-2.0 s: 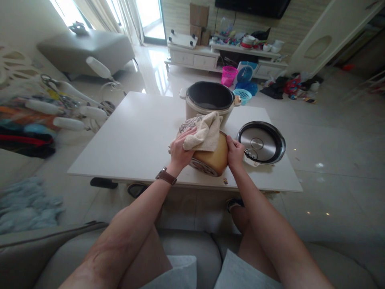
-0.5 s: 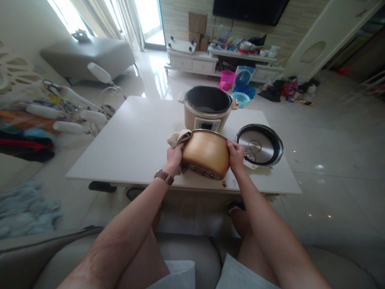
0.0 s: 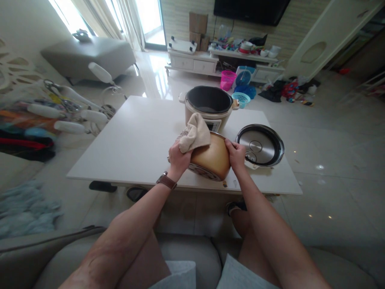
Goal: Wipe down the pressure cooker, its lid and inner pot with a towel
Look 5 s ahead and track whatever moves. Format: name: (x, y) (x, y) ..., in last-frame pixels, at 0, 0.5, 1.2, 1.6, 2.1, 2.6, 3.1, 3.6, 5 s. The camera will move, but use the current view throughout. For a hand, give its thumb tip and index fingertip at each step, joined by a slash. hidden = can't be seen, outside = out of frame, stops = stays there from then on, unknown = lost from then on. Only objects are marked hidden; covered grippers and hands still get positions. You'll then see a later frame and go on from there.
golden inner pot: (211, 157) (207, 155) (209, 156) (210, 158) (207, 155) (208, 158) (203, 154) (207, 157) (203, 154)
beige patterned towel: (195, 134) (188, 131) (186, 132) (200, 136) (180, 136) (196, 134) (178, 133) (196, 134) (172, 139)
left hand: (193, 145)/(193, 139) (188, 140)/(187, 137) (188, 141)/(187, 139) (196, 148)/(198, 138) (184, 140)/(184, 139) (192, 144)/(194, 136) (182, 137)/(182, 135) (193, 143)/(193, 136) (178, 141)/(179, 142)

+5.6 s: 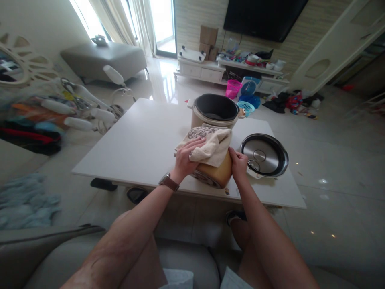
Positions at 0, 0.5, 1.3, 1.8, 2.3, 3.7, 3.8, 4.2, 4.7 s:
golden inner pot: (214, 168) (209, 158) (214, 170) (209, 158) (214, 171) (214, 167) (214, 163) (210, 158) (210, 159)
beige patterned towel: (208, 144) (181, 139) (208, 145) (181, 140) (206, 145) (205, 143) (203, 142) (181, 141) (194, 136)
left hand: (203, 155)/(207, 145) (186, 143)/(185, 142) (207, 158)/(212, 148) (186, 143)/(185, 143) (207, 157)/(209, 148) (204, 154)/(208, 146) (202, 151)/(204, 143) (184, 144)/(184, 144) (193, 146)/(191, 143)

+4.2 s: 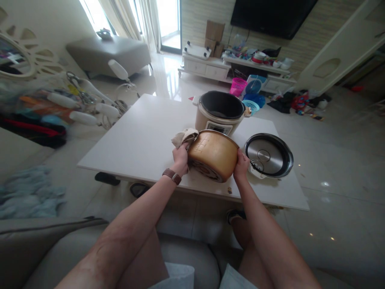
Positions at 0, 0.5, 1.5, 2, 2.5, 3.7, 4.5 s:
beige patterned towel: (185, 138) (199, 134) (189, 139) (191, 135) stops
left hand: (188, 142)/(188, 141) (197, 144)/(195, 140) (191, 144)/(190, 144) stops

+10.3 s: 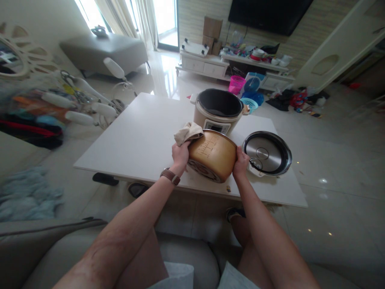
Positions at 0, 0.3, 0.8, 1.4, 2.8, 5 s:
beige patterned towel: (188, 133) (188, 133) (188, 133) (188, 133) (188, 133) (209, 141)
left hand: (190, 140)/(188, 137) (189, 140)/(188, 137) (189, 140)/(188, 137) (190, 140)/(188, 137) (190, 140)/(188, 137) (211, 155)/(213, 148)

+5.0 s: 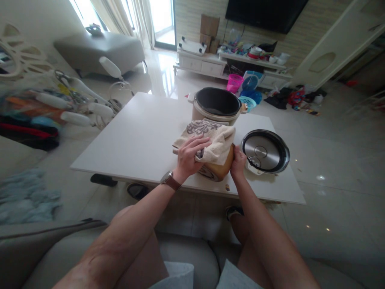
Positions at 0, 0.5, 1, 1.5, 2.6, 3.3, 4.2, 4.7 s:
beige patterned towel: (208, 140) (194, 129) (189, 130) (196, 131) (192, 131) (191, 131) (205, 138) (196, 130)
left hand: (209, 154)/(211, 147) (193, 139)/(192, 136) (190, 138)/(189, 136) (196, 141)/(195, 139) (193, 139)/(192, 138) (192, 139)/(191, 137) (205, 149)/(207, 142) (192, 139)/(192, 136)

